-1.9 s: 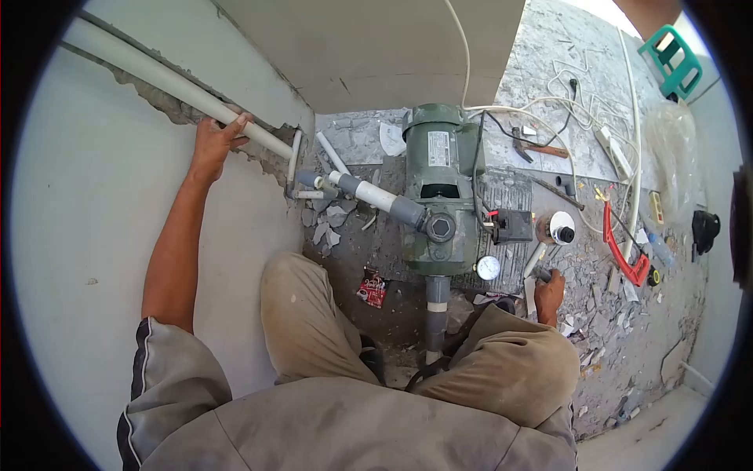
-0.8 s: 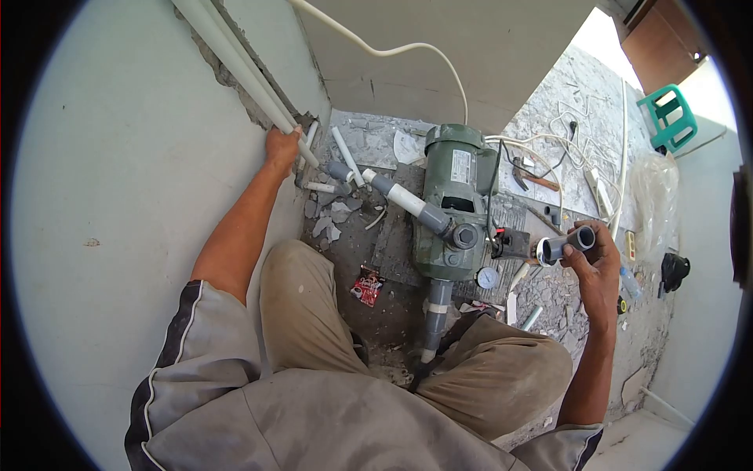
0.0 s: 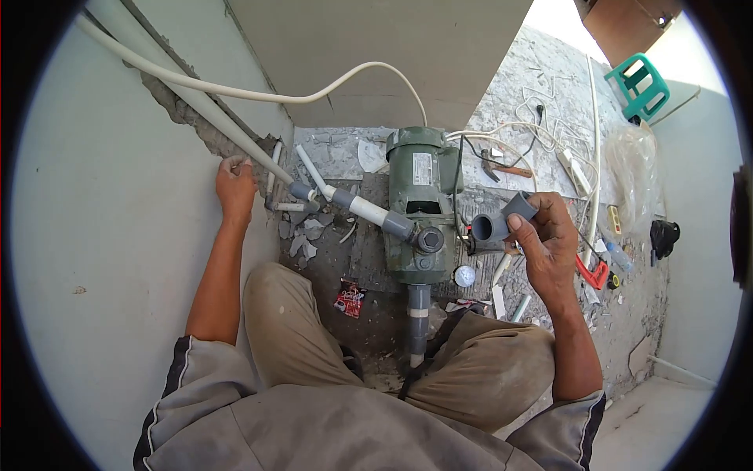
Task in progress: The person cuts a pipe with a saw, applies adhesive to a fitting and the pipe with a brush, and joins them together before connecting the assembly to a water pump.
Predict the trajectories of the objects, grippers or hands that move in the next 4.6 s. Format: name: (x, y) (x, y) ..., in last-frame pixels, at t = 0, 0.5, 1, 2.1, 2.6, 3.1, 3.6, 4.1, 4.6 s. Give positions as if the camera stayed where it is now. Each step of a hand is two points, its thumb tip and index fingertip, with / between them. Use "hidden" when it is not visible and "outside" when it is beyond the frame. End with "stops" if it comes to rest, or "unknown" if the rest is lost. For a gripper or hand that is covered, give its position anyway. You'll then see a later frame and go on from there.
grey PVC elbow fitting: (504, 220) (480, 205) (467, 202) (428, 301) (410, 296) (337, 238) (328, 216) (442, 295) (466, 261)
left hand: (249, 159)/(246, 159) (488, 220)/(487, 199) (468, 223)/(469, 191) (430, 317)/(439, 293) (414, 311)/(422, 287) (346, 250)/(344, 225) (345, 225)/(334, 209) (375, 250)/(383, 224) (324, 197)/(333, 189)
right hand: (513, 220)/(519, 206) (532, 229)/(542, 222) (537, 256)/(538, 267) (535, 302)/(536, 305) (540, 290)/(540, 294) (583, 266)/(587, 266) (510, 286)/(518, 270) (440, 291)/(449, 271) (474, 253)/(476, 241)

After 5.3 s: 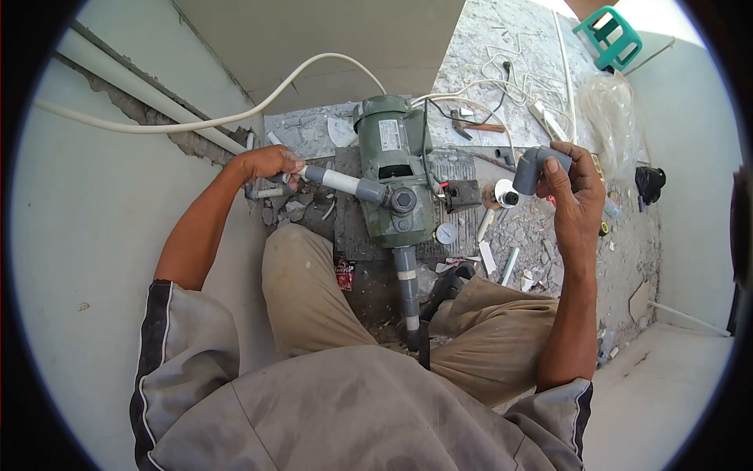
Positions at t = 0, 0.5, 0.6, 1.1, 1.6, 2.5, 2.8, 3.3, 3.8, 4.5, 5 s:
grey PVC elbow fitting: (538, 165) (585, 160) (598, 164) (632, 183) (627, 200) hidden hidden hidden hidden hidden hidden
red hacksaw: (563, 209) (563, 209) (563, 209) (563, 209) (563, 209) (563, 209) (566, 199) (476, 212) (296, 265) (289, 256) (294, 267)
left hand: (305, 167)/(302, 179) (310, 160)/(300, 177) (310, 159)/(302, 175) (316, 157)/(301, 173) (314, 154)/(292, 171) (317, 153)/(293, 175) (317, 144)/(294, 174) (286, 177)/(295, 191) (281, 263)/(293, 274) (279, 257)/(289, 268) (280, 262)/(292, 274)
right hand: (551, 158)/(553, 148) (600, 157)/(599, 150) (614, 161)/(613, 154) (648, 183)/(645, 179) (636, 198)/(635, 194) (549, 218)/(562, 200) (562, 201)/(565, 193) (557, 96)/(537, 100) (335, 171)/(336, 182) (329, 164)/(330, 175) (333, 171)/(334, 181)

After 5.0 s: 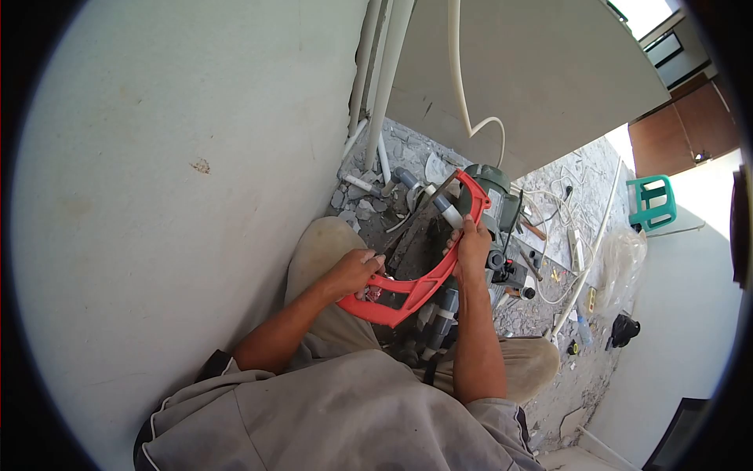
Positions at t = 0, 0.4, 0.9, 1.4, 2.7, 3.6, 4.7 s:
red hacksaw: (438, 272) (435, 269) (442, 267) (447, 229) (442, 236) (428, 282) (413, 268)
left hand: (382, 255)/(380, 270) (380, 253)/(378, 267) (393, 259)/(393, 275) (406, 245)/(402, 256) (419, 263)/(418, 270) (393, 264)/(399, 276) (403, 232)/(415, 226)
right hand: (469, 212)/(463, 219) (465, 207)/(460, 213) (465, 217)/(465, 216) (447, 216)/(463, 203) (437, 221)/(458, 198) (422, 294)/(426, 270) (422, 259)/(406, 263)

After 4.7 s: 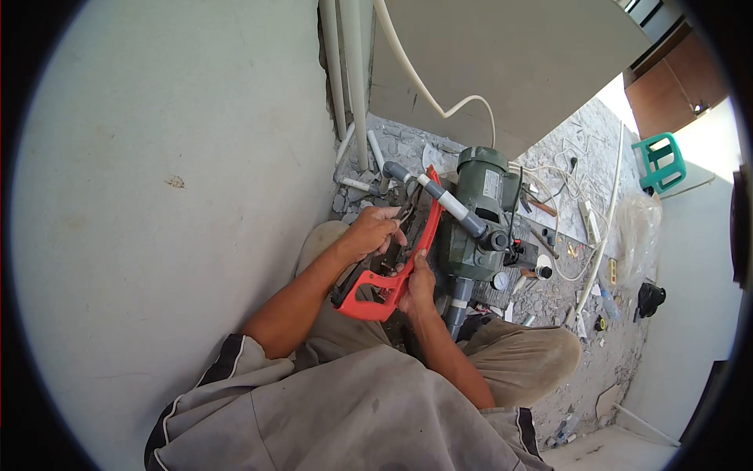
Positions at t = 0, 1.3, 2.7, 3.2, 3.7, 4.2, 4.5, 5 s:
red hacksaw: (413, 259) (416, 249) (424, 251) (438, 247) (419, 259) (435, 303) (494, 284) (510, 179)
left hand: (398, 224)/(410, 217) (417, 199)/(420, 208) (411, 222)/(413, 207) (392, 232)/(399, 210) (397, 237)/(401, 221) (463, 266)/(461, 274) (505, 217)/(513, 228) (418, 199)/(418, 197)
right hand: (423, 250)/(408, 256) (431, 243)/(410, 248) (433, 249)/(420, 252) (437, 247)/(431, 249) (424, 257)/(410, 267) (524, 313)/(468, 297) (529, 340)/(556, 311) (538, 150)/(542, 134)

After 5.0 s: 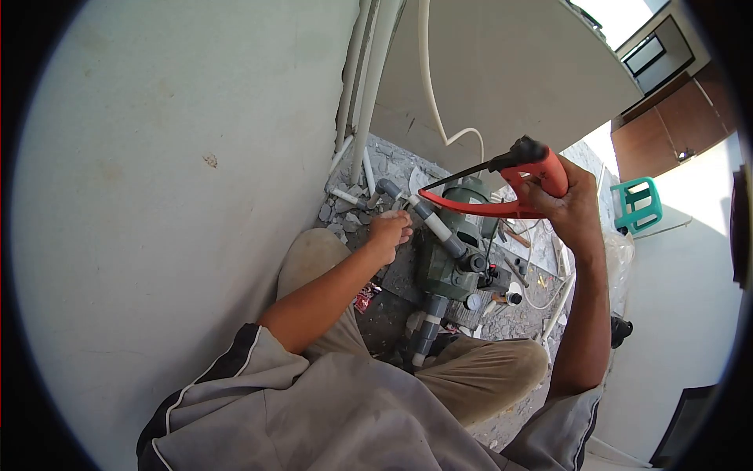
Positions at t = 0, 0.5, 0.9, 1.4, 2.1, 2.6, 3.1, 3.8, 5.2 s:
red hacksaw: (500, 207) (478, 197) (479, 199) (484, 194) (500, 187) (522, 268) (459, 268) (454, 261) (450, 267)
left hand: (407, 217)/(407, 215) (411, 207)/(411, 207) (411, 208)/(411, 207) (411, 206)/(409, 207) (406, 201)/(409, 204) (400, 196)/(406, 197) (408, 226)/(411, 228) (408, 224)/(407, 220) (405, 226)/(402, 218)
right hand: (527, 185)/(532, 172) (501, 179)/(500, 165) (502, 173)/(502, 161) (508, 170)/(506, 162) (534, 167)/(534, 154) (608, 245)/(602, 249) (505, 235)/(507, 233) (497, 233)/(501, 232) (508, 239)/(508, 239)

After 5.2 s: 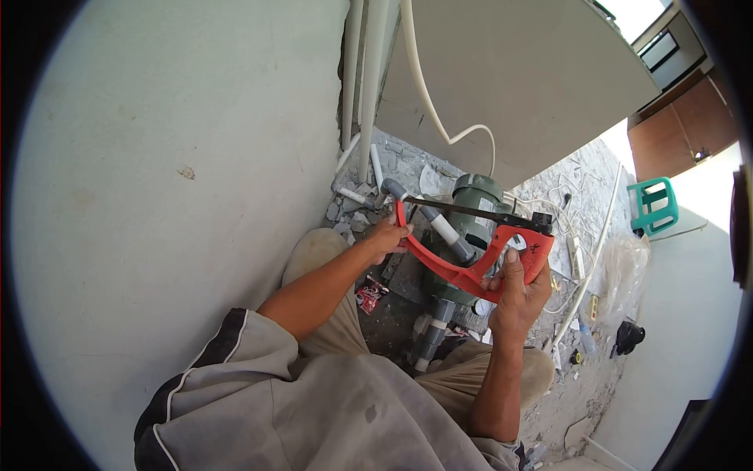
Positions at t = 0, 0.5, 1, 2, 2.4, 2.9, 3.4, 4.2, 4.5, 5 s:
red hacksaw: (454, 273) (451, 276) (447, 270) (568, 326) (591, 349) (541, 354) stops
left hand: (411, 228)/(409, 219) (408, 232)/(403, 223) (408, 227)/(405, 217) (408, 200)/(411, 207) (415, 187)/(422, 192) (411, 186)/(413, 189) (405, 193)/(408, 194) (308, 257)/(313, 277) (331, 245)/(321, 250) (360, 246)/(354, 239)
right hand: (514, 249)/(515, 248) (518, 251)/(518, 249) (500, 253)/(502, 251) (653, 355)/(648, 343) (575, 363)/(582, 362) (494, 380)/(499, 373) (499, 358)/(506, 354) (502, 365)/(502, 366) (573, 321)/(561, 317) (538, 413)/(539, 381)

